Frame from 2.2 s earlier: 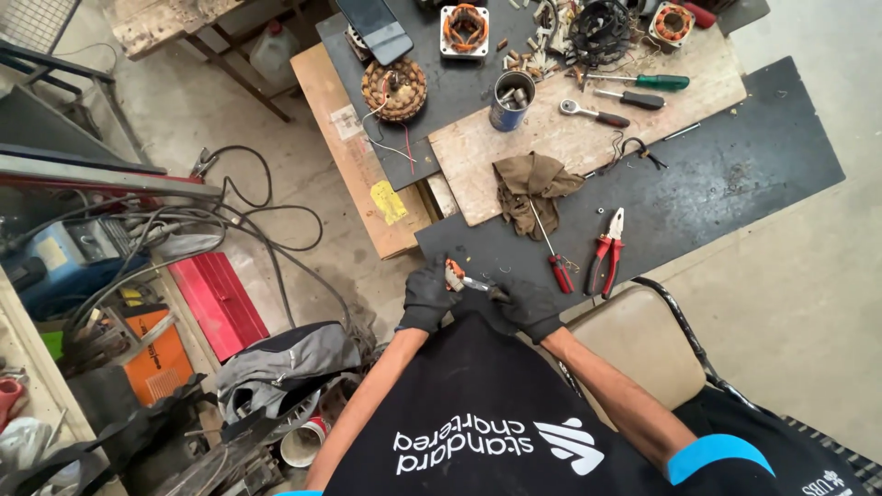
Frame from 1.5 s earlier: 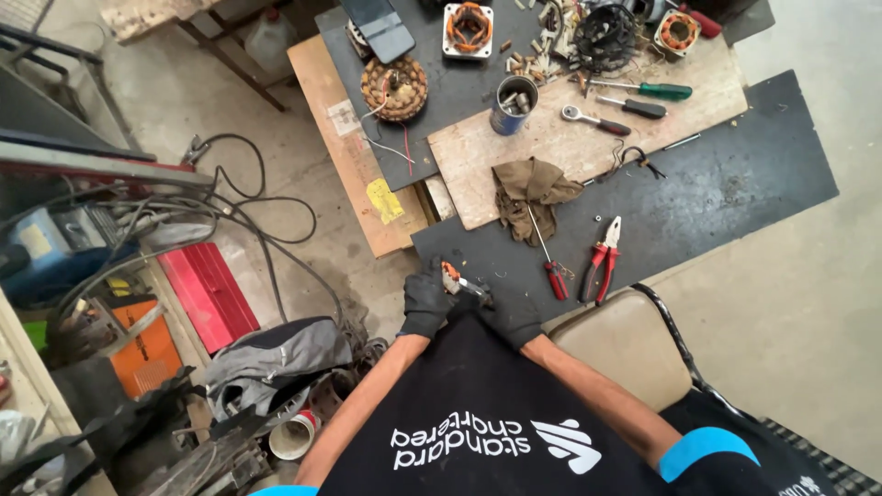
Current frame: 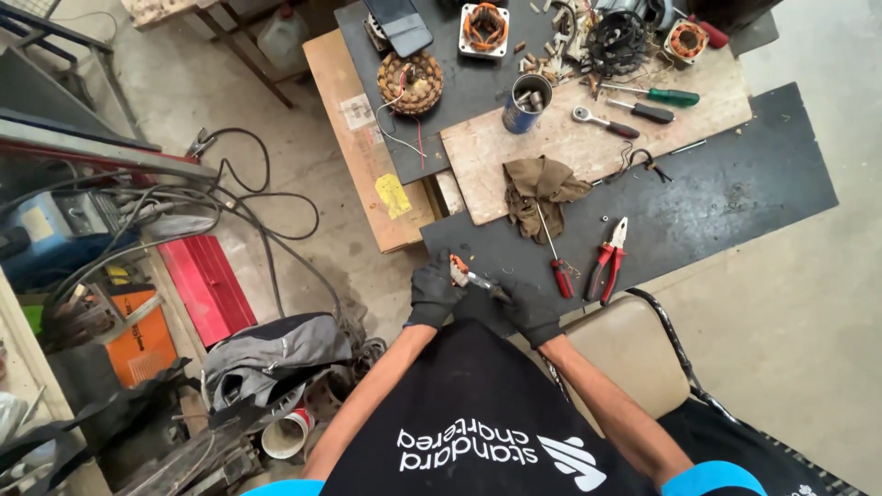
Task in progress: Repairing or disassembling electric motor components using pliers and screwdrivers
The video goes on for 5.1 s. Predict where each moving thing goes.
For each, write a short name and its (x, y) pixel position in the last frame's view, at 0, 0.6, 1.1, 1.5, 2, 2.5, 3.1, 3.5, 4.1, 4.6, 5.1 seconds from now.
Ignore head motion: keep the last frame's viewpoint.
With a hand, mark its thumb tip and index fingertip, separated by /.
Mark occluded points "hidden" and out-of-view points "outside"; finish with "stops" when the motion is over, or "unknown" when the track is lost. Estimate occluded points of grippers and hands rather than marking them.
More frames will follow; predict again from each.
dark-handled diagonal cutters: (487, 285) (479, 291) (478, 292) (480, 288) (507, 287) (516, 303) (496, 290) (485, 288) stops
left hand: (475, 283)/(455, 244) (472, 274)/(454, 259) (473, 280)/(450, 252) (467, 285)/(445, 251) (468, 263)/(450, 242) (468, 258)/(465, 250) (461, 266)/(464, 255) stops
right hand: (493, 299)/(497, 278) (477, 304)/(486, 283) (479, 310)/(488, 291) (482, 306)/(483, 281) (499, 300)/(511, 292) (499, 328)/(519, 311) (506, 303)/(503, 283) (495, 309)/(490, 285) (493, 313)/(489, 285) (487, 317)/(484, 288) (478, 295)/(498, 289)

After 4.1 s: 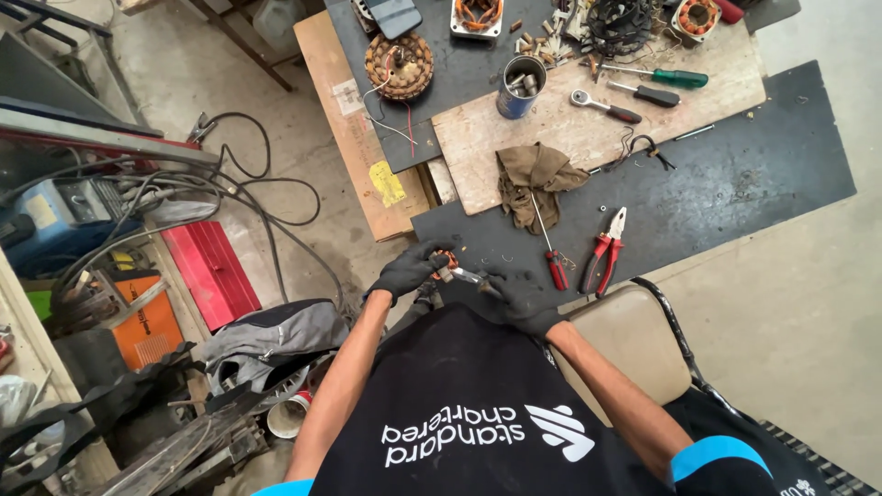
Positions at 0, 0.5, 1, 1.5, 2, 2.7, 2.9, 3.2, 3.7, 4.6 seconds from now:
small motor stator with copper windings: (444, 265) (443, 264) (446, 265) (448, 265) (450, 266) (448, 264) (451, 254) (452, 262) (446, 266) (476, 267)
dark-handled diagonal cutters: (481, 282) (476, 283) (474, 279) (473, 277) (478, 266) (475, 273) (479, 256) (486, 264) (536, 275) (555, 338)
left hand: (455, 255)/(456, 245) (456, 254)/(456, 245) (453, 255)/(455, 242) (448, 246)/(455, 236) (444, 248)/(450, 242) (442, 247)/(448, 241) (447, 235)/(457, 241) (445, 246)/(447, 237) (460, 262)/(457, 249) (459, 241)/(463, 239)
right hand: (487, 304)/(483, 275) (482, 308)/(479, 278) (473, 285)/(494, 280) (485, 294)/(484, 262) (481, 297)/(485, 270) (485, 305)/(485, 281) (481, 290)/(489, 268) (486, 288)/(491, 262) (477, 264)/(493, 246) (455, 282)/(477, 248)

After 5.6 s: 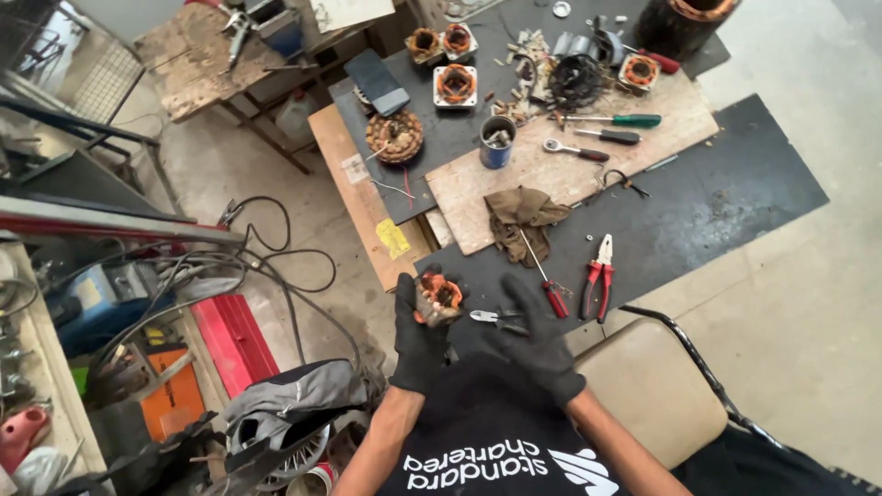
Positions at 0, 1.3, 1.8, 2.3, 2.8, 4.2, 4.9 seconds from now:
small motor stator with copper windings: (437, 298) (421, 336) (421, 328) (439, 322) (414, 299) (426, 311) (444, 323)
dark-handled diagonal cutters: (500, 320) (466, 351) (474, 345) (492, 348) (504, 287) stops
red-handled combination pliers: (599, 276) (599, 276) (599, 276) (599, 276) (599, 276) (531, 330) (530, 364)
left hand: (428, 276)/(448, 270) (378, 317)/(406, 289) (382, 315)/(402, 285) (404, 294)/(422, 274) (373, 283)/(407, 268) (441, 314)/(402, 285) (426, 290)/(453, 289)
right hand: (481, 340)/(504, 285) (516, 353)/(483, 350) (498, 352)/(499, 296) (504, 370)/(498, 346) (508, 316)/(528, 289) (560, 362)/(541, 309) (570, 408)/(528, 358)

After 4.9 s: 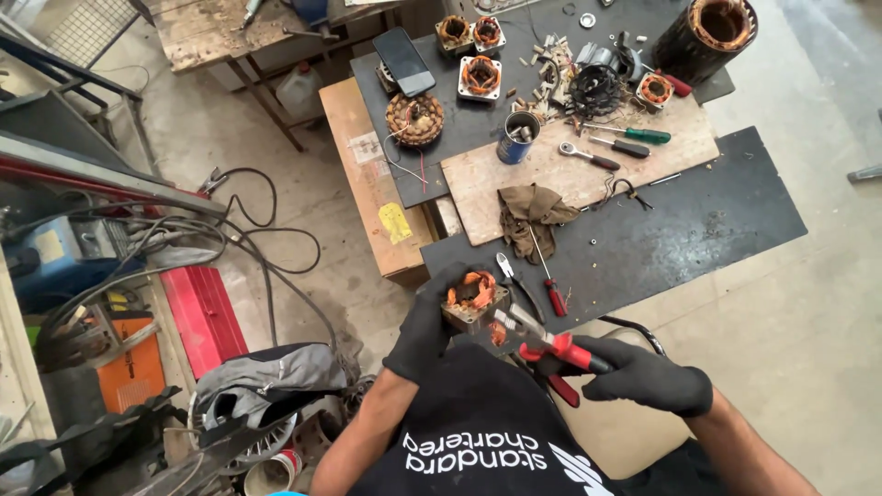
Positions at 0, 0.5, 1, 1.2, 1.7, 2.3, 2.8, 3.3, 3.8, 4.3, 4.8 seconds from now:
small motor stator with copper windings: (474, 300) (467, 294) (463, 293) (487, 299) (448, 284) (444, 259) (467, 264) (450, 287) (477, 317) (489, 335) (494, 331)
red-handled combination pliers: (554, 349) (550, 341) (539, 331) (523, 338) (521, 338) (511, 321) (530, 315) (525, 339) (550, 362) (560, 377) (552, 376)
left hand: (461, 266)/(485, 269) (457, 271)/(459, 252) (478, 281)/(458, 254) (477, 283)/(489, 271) (408, 279)/(439, 256) (422, 285)/(434, 273) (476, 291)/(455, 312) (443, 282)/(472, 265) (479, 358)/(514, 286) (495, 380)/(527, 314) (493, 335)/(523, 298)
right hand: (592, 393)/(550, 344) (599, 380)/(547, 338) (582, 368)/(534, 332) (547, 366)/(520, 339) (552, 369)/(509, 349) (540, 358)/(497, 340) (549, 356)/(513, 338) (534, 379)/(501, 341) (581, 411)/(529, 363) (578, 422)/(549, 410) (548, 421)/(558, 405)

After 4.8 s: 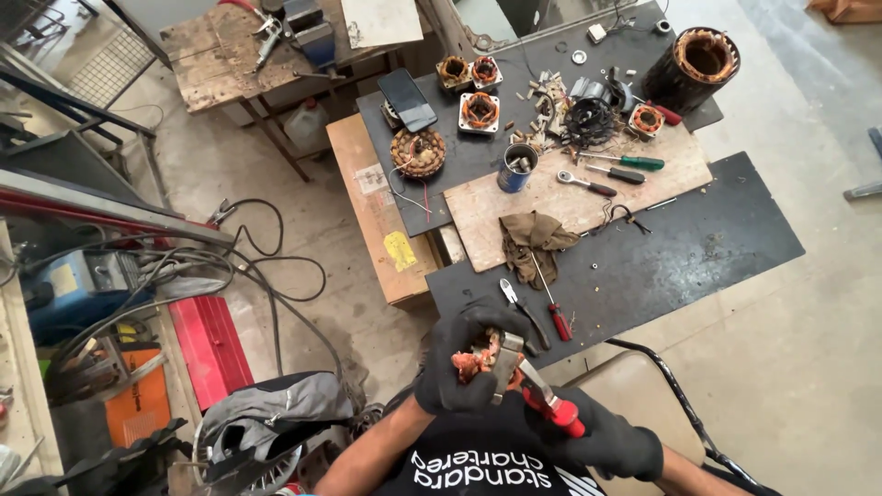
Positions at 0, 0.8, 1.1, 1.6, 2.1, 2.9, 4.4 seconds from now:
small motor stator with copper windings: (496, 364) (487, 337) (486, 326) (482, 314) (485, 327) (501, 357) outside
red-handled combination pliers: (555, 406) (541, 382) (542, 364) (537, 331) (528, 360) (534, 434) outside
left hand: (496, 368)/(523, 331) (469, 330)/(513, 310) (474, 322)/(510, 300) (462, 304)/(492, 286) (443, 313)/(496, 294) (470, 326)/(517, 336) outside
right hand: (554, 452)/(563, 435) (547, 419)/(526, 393) (549, 389)/(539, 374) (529, 330)/(549, 321) (519, 372)/(519, 322) (523, 467)/(539, 432) outside

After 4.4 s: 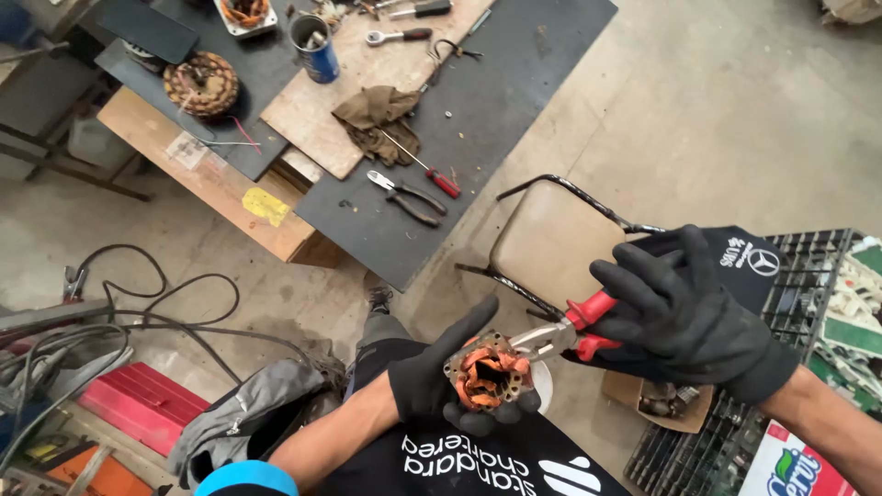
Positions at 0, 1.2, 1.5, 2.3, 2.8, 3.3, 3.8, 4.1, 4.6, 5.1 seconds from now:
small motor stator with copper windings: (487, 373) (420, 273) (451, 276) (493, 303) (474, 258) (440, 277) (431, 270) (430, 276) (426, 273) (432, 267)
red-handled combination pliers: (579, 328) (515, 270) (532, 273) (565, 278) (523, 284) (450, 303) (426, 307) (418, 312) (423, 308) (413, 316)
left hand: (497, 301)/(535, 398) (446, 213)/(468, 280) (468, 223)/(498, 267) (499, 247)/(537, 316) (473, 272)/(457, 207) (448, 296)/(451, 250) (431, 282)/(435, 243) (433, 245)/(422, 253) (428, 239)/(419, 250) (428, 234)/(420, 248)
right hand: (600, 351)/(586, 315) (533, 279)/(526, 252) (569, 298)/(528, 274) (571, 287)/(573, 264) (533, 316)/(525, 298) (443, 316)/(452, 328) (418, 322)/(435, 310) (407, 327)/(419, 319) (408, 319)/(409, 322) (399, 319)/(400, 333)

